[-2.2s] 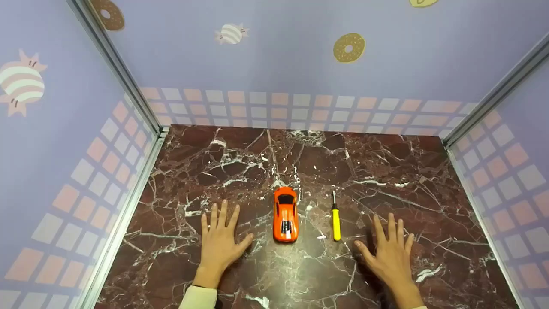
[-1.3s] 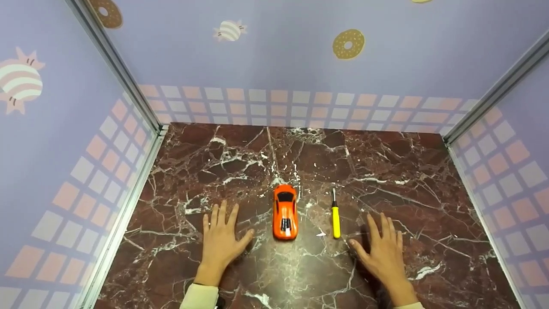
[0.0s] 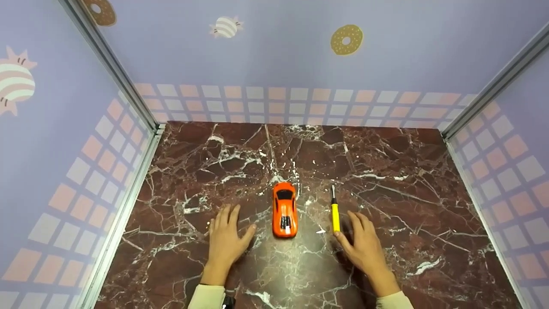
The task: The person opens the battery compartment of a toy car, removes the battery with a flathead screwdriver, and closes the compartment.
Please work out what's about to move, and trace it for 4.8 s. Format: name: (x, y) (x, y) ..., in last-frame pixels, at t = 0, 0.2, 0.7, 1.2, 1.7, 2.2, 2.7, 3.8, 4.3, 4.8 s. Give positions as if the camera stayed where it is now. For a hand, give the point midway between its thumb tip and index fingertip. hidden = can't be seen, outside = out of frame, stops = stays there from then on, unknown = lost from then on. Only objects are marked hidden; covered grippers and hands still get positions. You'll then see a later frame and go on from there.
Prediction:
left hand: (244, 211) (245, 212) (247, 213) (252, 212) (256, 213) (259, 214) (260, 214) (266, 210) (269, 209) (273, 207)
right hand: (339, 218) (336, 218) (327, 219) (321, 220) (315, 220) (310, 219) (303, 219) (294, 220) (292, 218) (290, 216)

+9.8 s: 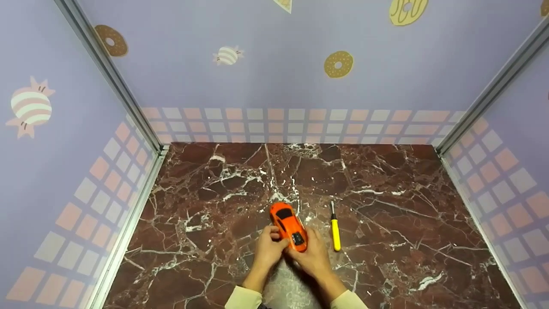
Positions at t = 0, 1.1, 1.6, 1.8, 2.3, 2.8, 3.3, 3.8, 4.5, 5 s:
left hand: (281, 231) (276, 227) (272, 224) (272, 225) (274, 228) (272, 226) (273, 226) stops

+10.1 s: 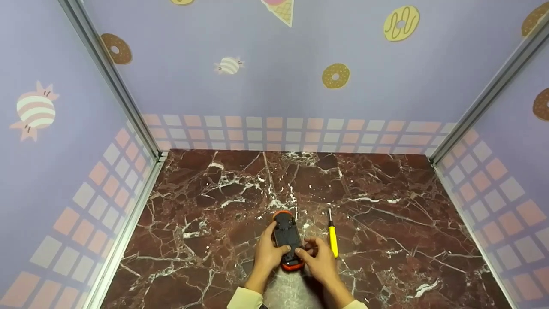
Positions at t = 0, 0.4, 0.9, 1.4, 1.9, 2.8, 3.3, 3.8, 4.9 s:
right hand: (297, 241) (296, 240) (296, 241) (296, 241) (297, 240) (313, 229) (301, 229) (295, 228) (292, 229)

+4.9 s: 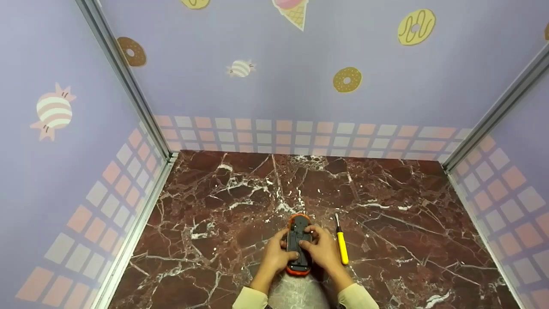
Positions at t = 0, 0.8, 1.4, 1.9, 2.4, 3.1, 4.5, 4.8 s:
black battery cover: (299, 240) (299, 240) (301, 236) (310, 234) (320, 235) (322, 239) stops
right hand: (300, 233) (303, 230) (306, 227) (316, 223) (324, 223) (324, 227) (325, 227) (331, 224)

